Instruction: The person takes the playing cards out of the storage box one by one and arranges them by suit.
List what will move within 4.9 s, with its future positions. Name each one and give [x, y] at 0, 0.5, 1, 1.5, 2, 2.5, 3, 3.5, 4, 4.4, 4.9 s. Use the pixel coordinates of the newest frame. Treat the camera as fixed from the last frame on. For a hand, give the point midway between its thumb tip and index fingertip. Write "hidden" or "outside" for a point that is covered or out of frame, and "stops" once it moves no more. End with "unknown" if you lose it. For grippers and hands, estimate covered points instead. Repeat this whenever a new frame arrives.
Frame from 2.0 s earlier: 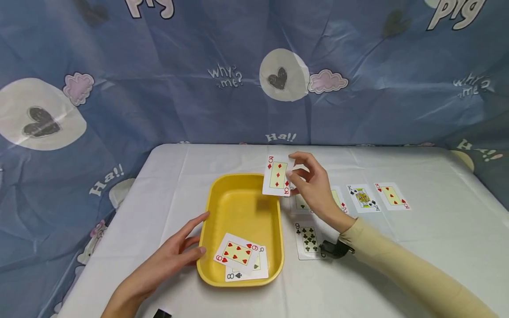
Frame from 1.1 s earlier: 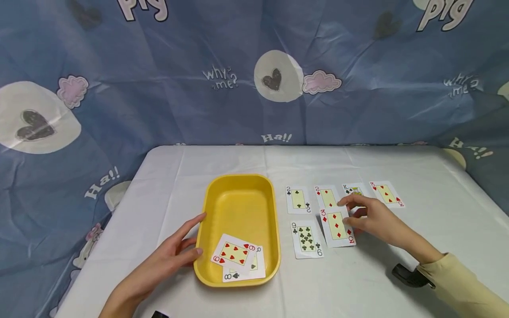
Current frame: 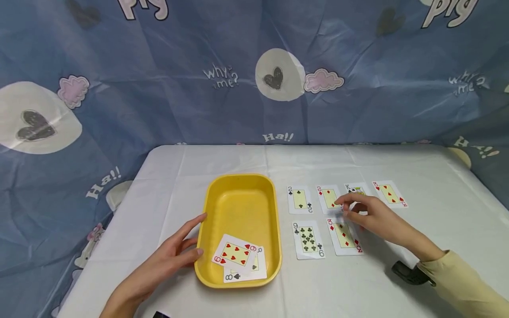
six of hearts playing card: [235, 254] [235, 254] [235, 254] [234, 255] [232, 258] [231, 258] [230, 253] [224, 232] [227, 198] [238, 185] [278, 178]
right hand: [334, 211] [285, 217] [234, 231] [220, 237] [221, 246] [222, 248] [223, 244] [217, 219] [227, 185] [244, 173] [283, 166]

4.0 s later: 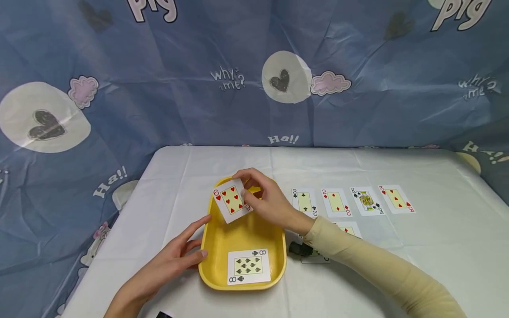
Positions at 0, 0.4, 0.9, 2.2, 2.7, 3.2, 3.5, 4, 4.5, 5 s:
six of hearts playing card: [232, 200] [244, 187] [284, 180] [407, 208] [427, 235] [426, 238] stops
right hand: [232, 186] [249, 175] [288, 168] [407, 194] [419, 221] [414, 226] [412, 223] [378, 209] [326, 206] [262, 232]

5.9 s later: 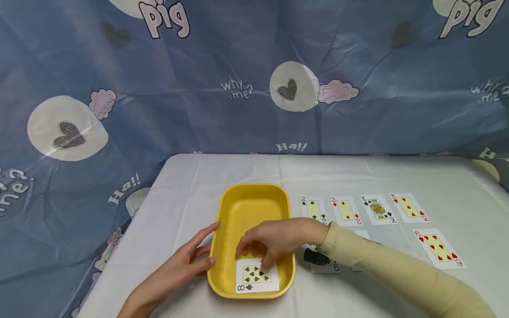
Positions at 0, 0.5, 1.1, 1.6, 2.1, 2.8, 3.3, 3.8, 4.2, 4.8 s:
eight of spades playing card: [257, 275] [254, 276] [240, 251] [241, 235] [247, 214] [261, 204] [282, 202] [326, 198] [367, 204] [402, 243]
right hand: [244, 266] [244, 275] [231, 239] [235, 225] [247, 201] [262, 191] [283, 187] [329, 184] [369, 192] [394, 229]

